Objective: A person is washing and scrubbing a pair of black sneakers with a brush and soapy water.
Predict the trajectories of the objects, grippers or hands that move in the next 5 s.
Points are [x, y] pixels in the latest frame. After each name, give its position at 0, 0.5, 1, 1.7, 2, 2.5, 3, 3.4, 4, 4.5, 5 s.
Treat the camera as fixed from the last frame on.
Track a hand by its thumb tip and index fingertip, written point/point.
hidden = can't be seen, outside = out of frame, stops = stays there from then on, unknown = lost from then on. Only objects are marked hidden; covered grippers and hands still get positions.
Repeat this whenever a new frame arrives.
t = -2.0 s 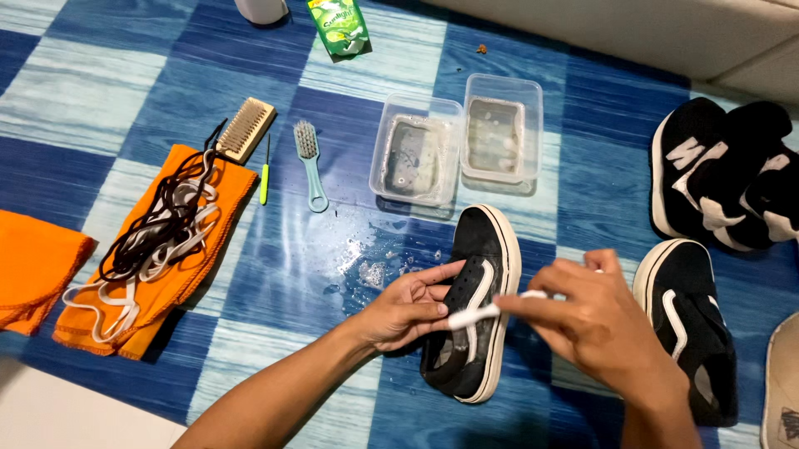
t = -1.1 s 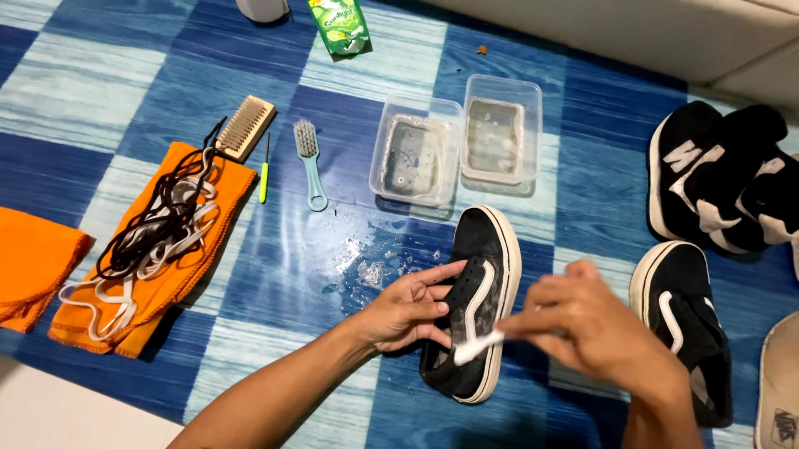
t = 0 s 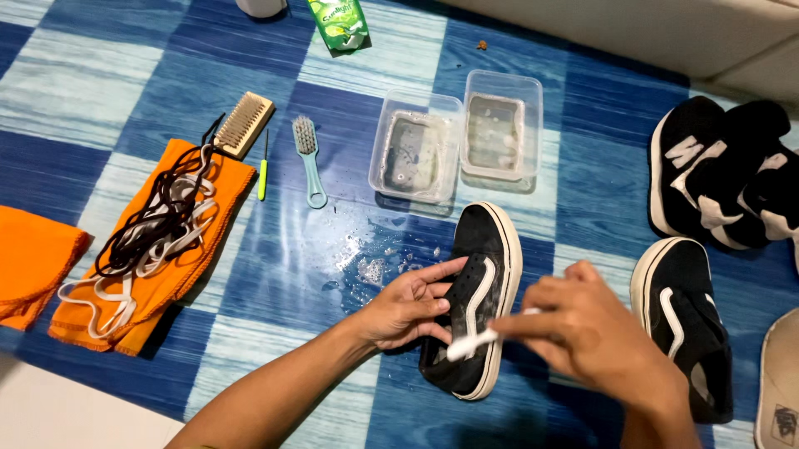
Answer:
black sneaker with white side stripe: [477, 301] [476, 302] [479, 304] [481, 304] [479, 305] [500, 286] [526, 272] stops
white toothbrush: [492, 334] [513, 285] [509, 132] [538, 174] [552, 212] [575, 268] [580, 309] [586, 314] [589, 287] [592, 279] [586, 262]
left hand: [448, 305]/[470, 263] [447, 306]/[468, 263] [453, 307]/[476, 269] [465, 318]/[460, 347] [437, 415]/[441, 346] [509, 367]/[494, 305] [496, 277]/[493, 282] [470, 249]/[542, 255] [456, 240]/[537, 249] [455, 236]/[525, 257] [456, 232]/[532, 244]
right hand: [506, 342]/[486, 331] [547, 298]/[527, 276] [520, 139]/[527, 135] [561, 186]/[558, 195] [578, 228]/[570, 235] [603, 286]/[593, 274] [618, 339]/[606, 305] [624, 333]/[611, 307] [622, 302]/[612, 290] [622, 298]/[617, 284] [613, 278]/[606, 267]

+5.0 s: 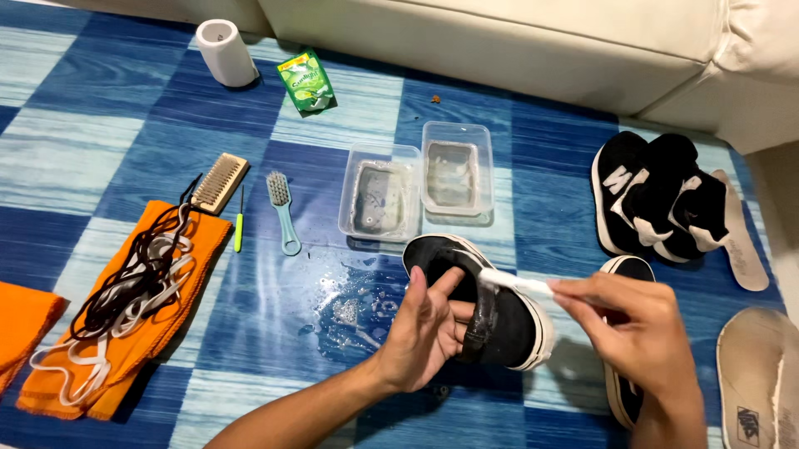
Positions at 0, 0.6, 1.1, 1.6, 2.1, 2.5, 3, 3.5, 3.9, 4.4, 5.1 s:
black sneaker with white side stripe: [487, 299] [486, 302] [487, 304] [486, 303] [486, 301] [482, 300] [472, 332] [472, 324] [460, 314] [458, 313] [450, 303]
white toothbrush: [534, 287] [525, 300] [531, 300] [535, 299] [549, 317] [523, 341] [523, 348] [520, 343] [502, 365] [503, 344] [493, 354]
left hand: [416, 269]/[488, 274] [413, 267]/[483, 280] [420, 268]/[487, 287] [416, 263]/[465, 267] [414, 260]/[485, 278] [404, 255]/[481, 269] [391, 243]/[472, 297] [396, 246]/[470, 294] [388, 243]/[461, 280] [391, 243]/[460, 274] [343, 228]/[442, 264]
right hand: [558, 300]/[552, 290] [548, 310]/[540, 295] [552, 311]/[545, 296] [558, 306]/[551, 297] [580, 329]/[574, 315] [565, 351]/[550, 331] [557, 366]/[549, 344] [556, 353]/[545, 336] [534, 375]/[522, 354] [543, 357]/[524, 338] [541, 357]/[519, 347]

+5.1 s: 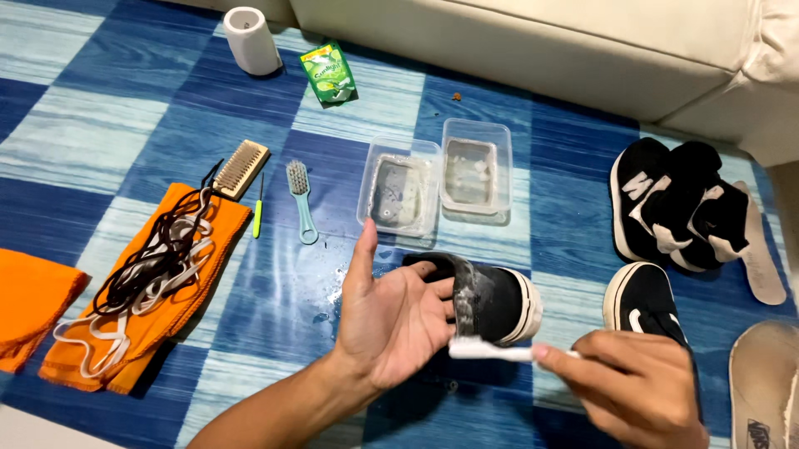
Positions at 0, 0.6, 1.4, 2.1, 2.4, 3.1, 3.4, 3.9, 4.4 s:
black sneaker with white side stripe: [471, 301] [467, 292] [459, 236] [456, 254] [457, 271] stops
white toothbrush: [512, 353] [511, 335] [498, 224] [502, 236] [497, 256] [491, 256] [489, 268] [491, 267] [493, 255]
left hand: [368, 220]/[464, 261] [366, 217]/[459, 256] [448, 212]/[452, 202] [453, 249]/[455, 168] [464, 277]/[463, 165] [456, 206]/[456, 160] [450, 204]/[452, 163] [450, 203]/[473, 184] [443, 200]/[458, 184]
right hand: [561, 358]/[539, 348] [547, 341]/[535, 328] [521, 236]/[520, 225] [528, 240]/[519, 247] [523, 260]/[516, 263] [519, 259]/[510, 265] [515, 268]/[508, 278] [515, 275]/[509, 268] [521, 261]/[510, 264]

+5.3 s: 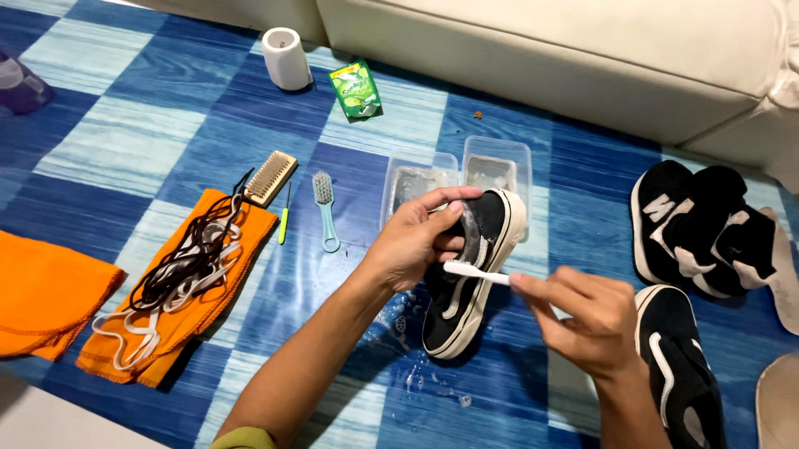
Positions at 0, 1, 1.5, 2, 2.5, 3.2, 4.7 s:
black sneaker with white side stripe: [472, 274] [473, 272] [469, 270] [466, 269] [434, 324] [449, 334] [453, 301]
white toothbrush: [494, 277] [493, 291] [486, 301] [490, 311] [584, 203] [515, 186] [510, 272]
left hand: [463, 205]/[482, 194] [465, 211]/[481, 192] [472, 233]/[474, 193] [465, 261]/[473, 189] [485, 325]/[494, 253] [491, 311]/[507, 273] [483, 256]/[489, 270]
right hand: [519, 283]/[511, 279] [514, 301]/[506, 291] [517, 296]/[502, 303] [513, 320]/[501, 311] [594, 234]/[599, 210] [533, 206]/[524, 196] [522, 273]/[524, 268]

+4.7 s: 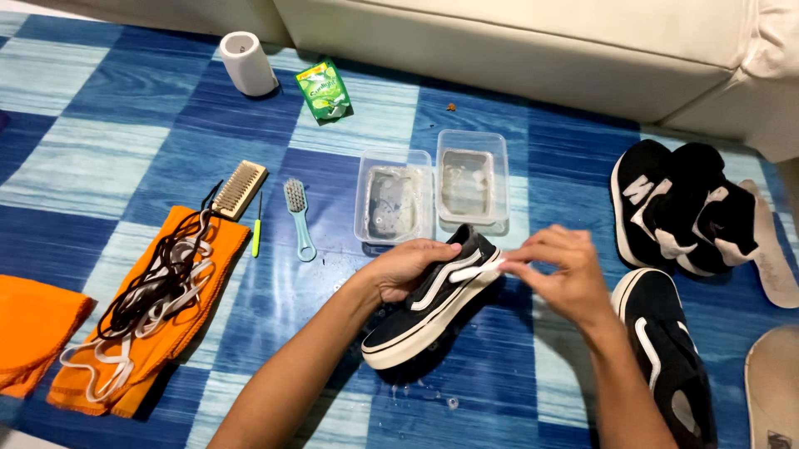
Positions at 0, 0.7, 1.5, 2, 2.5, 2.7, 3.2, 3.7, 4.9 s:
white toothbrush: [487, 268] [453, 294] [456, 306] [478, 288] [488, 283] [470, 300] [487, 266] [497, 261] [530, 262]
left hand: [462, 252]/[469, 266] [467, 252]/[470, 261] [469, 256]/[472, 264] [470, 255]/[473, 264] [469, 255]/[472, 264] [473, 265]/[475, 274] [461, 253]/[468, 258] [465, 252]/[472, 260] [478, 262]/[479, 275]
right hand: [499, 268]/[501, 263] [468, 292]/[468, 287] [469, 301]/[470, 296] [496, 284]/[496, 281] [505, 283]/[505, 280] [481, 296]/[485, 292] [503, 267]/[506, 263] [511, 262]/[513, 257] [546, 263]/[548, 257]

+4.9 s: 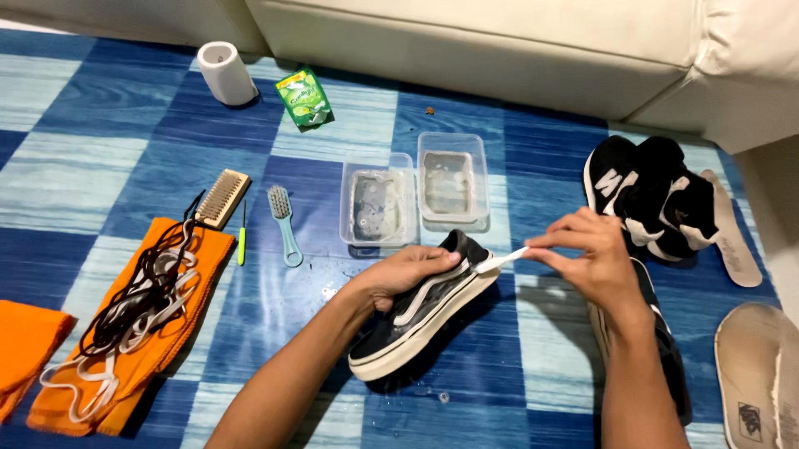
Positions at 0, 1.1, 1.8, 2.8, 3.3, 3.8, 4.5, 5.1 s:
white toothbrush: [511, 257] [506, 245] [481, 243] hidden hidden hidden [478, 204] [512, 191]
left hand: [461, 260]/[463, 272] [451, 230]/[476, 261] [434, 219]/[466, 245] [441, 225]/[472, 249] [430, 214]/[459, 235] [472, 260]/[459, 239] [465, 253]/[470, 259] [446, 224]/[460, 246]
right hand: [525, 256]/[527, 251] [518, 245]/[517, 243] [494, 245]/[495, 240] unknown

